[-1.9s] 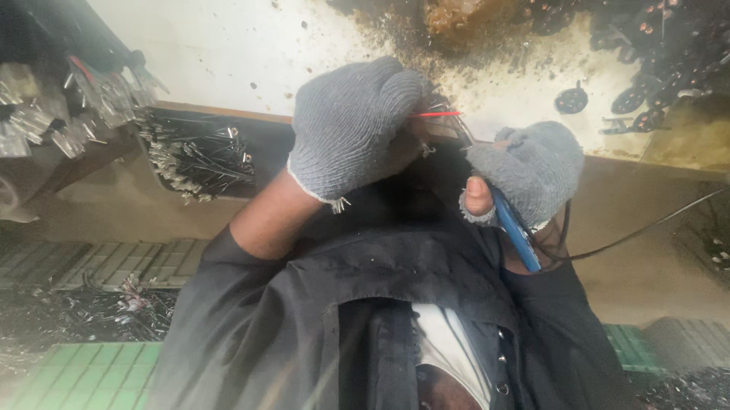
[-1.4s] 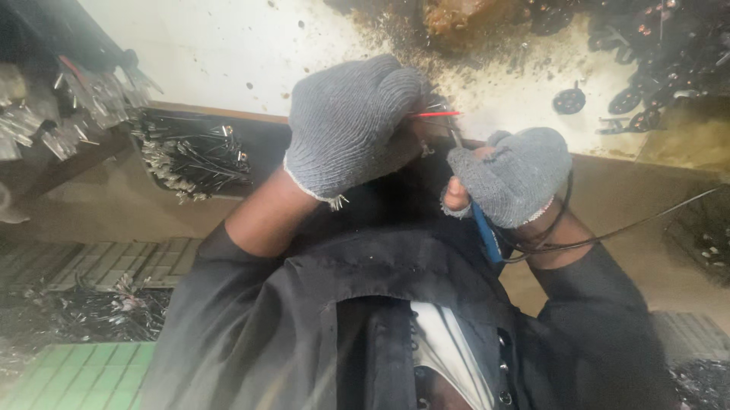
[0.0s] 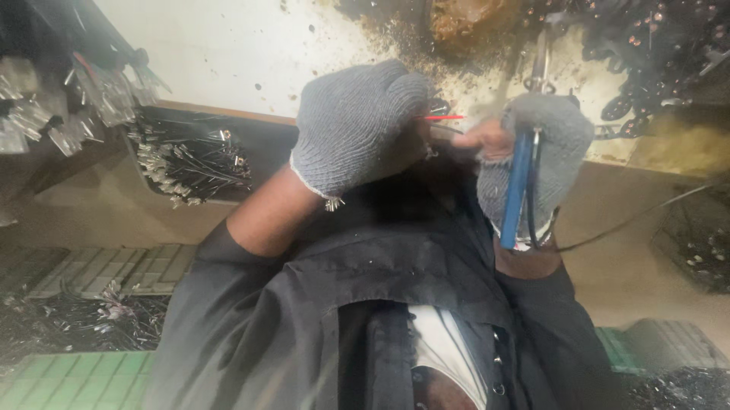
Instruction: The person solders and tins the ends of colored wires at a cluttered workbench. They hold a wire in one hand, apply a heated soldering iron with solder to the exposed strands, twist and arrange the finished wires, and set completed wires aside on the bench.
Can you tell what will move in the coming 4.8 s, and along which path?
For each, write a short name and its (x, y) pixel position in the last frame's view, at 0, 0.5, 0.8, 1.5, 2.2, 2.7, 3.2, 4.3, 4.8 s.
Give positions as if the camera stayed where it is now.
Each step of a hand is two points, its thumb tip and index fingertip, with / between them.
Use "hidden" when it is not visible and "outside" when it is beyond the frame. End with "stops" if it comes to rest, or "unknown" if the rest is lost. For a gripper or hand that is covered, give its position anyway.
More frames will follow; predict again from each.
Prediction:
blue-handled soldering iron: (528, 134) (552, 120) (555, 139) (575, 134) (535, 152) (484, 153) (493, 134) (463, 201) (462, 201)
black cable with red and green wires: (429, 121) (441, 123) (431, 141) (380, 62) (378, 122) (425, 163) (423, 124) stops
left hand: (417, 121)/(416, 101) (431, 139)/(426, 109) (430, 153)/(425, 135) (419, 80)/(390, 84) (397, 138)/(376, 131) (424, 183)/(413, 170) (418, 127)/(402, 124) (419, 139)/(407, 127) (420, 137)/(413, 122)
right hand: (493, 136)/(483, 117) (460, 126)/(471, 122) (461, 136)/(472, 131) (480, 118)/(490, 112) (455, 127)/(474, 110) (435, 143)/(437, 124) (445, 119)/(449, 107) (453, 189)/(451, 190) (462, 182)/(455, 194)

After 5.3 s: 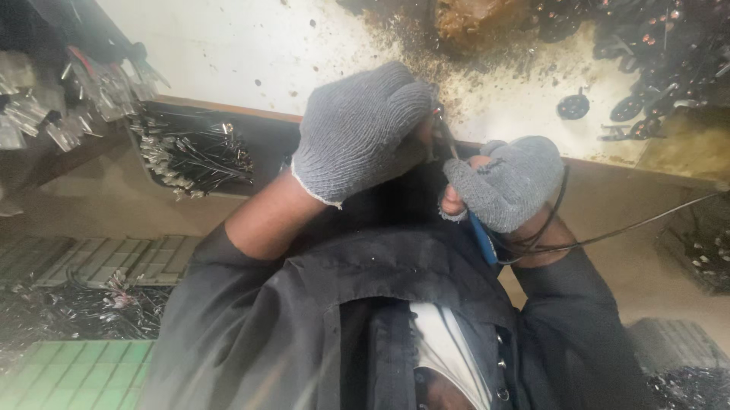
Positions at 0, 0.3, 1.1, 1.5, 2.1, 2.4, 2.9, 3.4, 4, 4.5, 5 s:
blue-handled soldering iron: (469, 199) (471, 198) (481, 206) (479, 205) (538, 127) (500, 136) (501, 137) (478, 150) (581, 167) (541, 164) (535, 148)
black cable with red and green wires: (431, 122) (433, 119) (434, 119) (435, 119) (436, 119) (434, 126) (374, 130) hidden hidden hidden hidden
left hand: (425, 117)/(416, 110) (424, 120)/(417, 110) (426, 127)/(423, 109) (427, 125)/(421, 110) (425, 118)/(417, 112) (452, 122)/(422, 110) (326, 158)/(336, 130) (460, 96)/(457, 81) (432, 152)/(434, 127) (422, 133)/(432, 124) (434, 158)/(432, 128)
right hand: (463, 187)/(459, 189) (461, 180)/(459, 183) (479, 180)/(468, 184) (484, 175)/(468, 178) (462, 126)/(463, 117) (449, 117)/(450, 103) (449, 123)/(456, 109) (445, 139)/(446, 133) (511, 131)/(533, 132) (462, 146)/(469, 138) (452, 129)/(461, 129)

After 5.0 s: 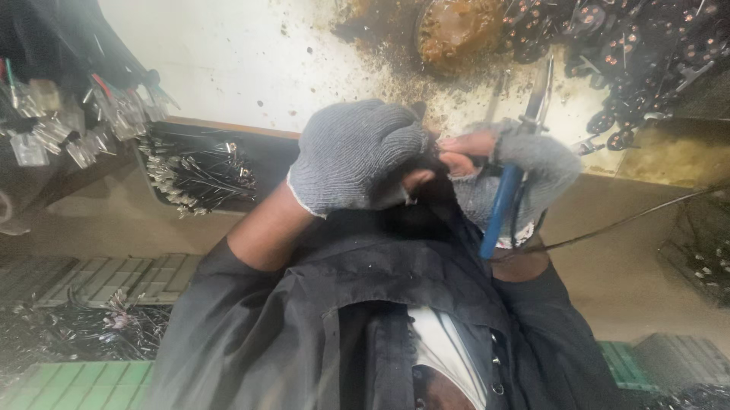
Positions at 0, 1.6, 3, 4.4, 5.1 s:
blue-handled soldering iron: (519, 159) (499, 123) (475, 185) (516, 165) (539, 164)
black cable with red and green wires: hidden hidden (403, 189) (414, 162) (379, 128)
small round black contact plate: (436, 149) (426, 114) (426, 121) stops
left hand: (426, 170)/(423, 142) (222, 49)/(218, 45) (402, 217)/(400, 185) (423, 171)/(409, 159) (410, 123)/(385, 126)
right hand: (441, 143)/(450, 144) (430, 119)/(455, 126) (415, 182)/(425, 178) (434, 172)/(445, 163) (454, 148)/(465, 149)

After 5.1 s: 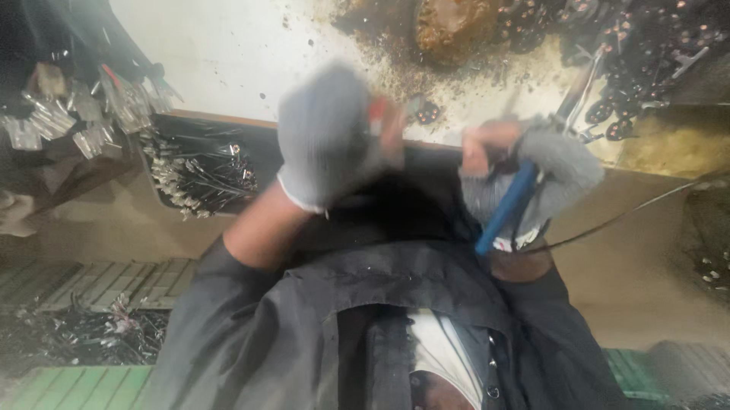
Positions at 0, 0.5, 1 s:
blue-handled soldering iron: (538, 155) (490, 130) (494, 143)
black cable with red and green wires: (379, 121) (388, 70) (402, 111)
small round black contact plate: (427, 113) (432, 112) (459, 136)
left hand: (410, 117)/(385, 119) (418, 73)/(395, 68) (412, 106)/(389, 104)
right hand: (453, 140)/(465, 142) (428, 127)/(447, 107) (435, 150)/(456, 121)

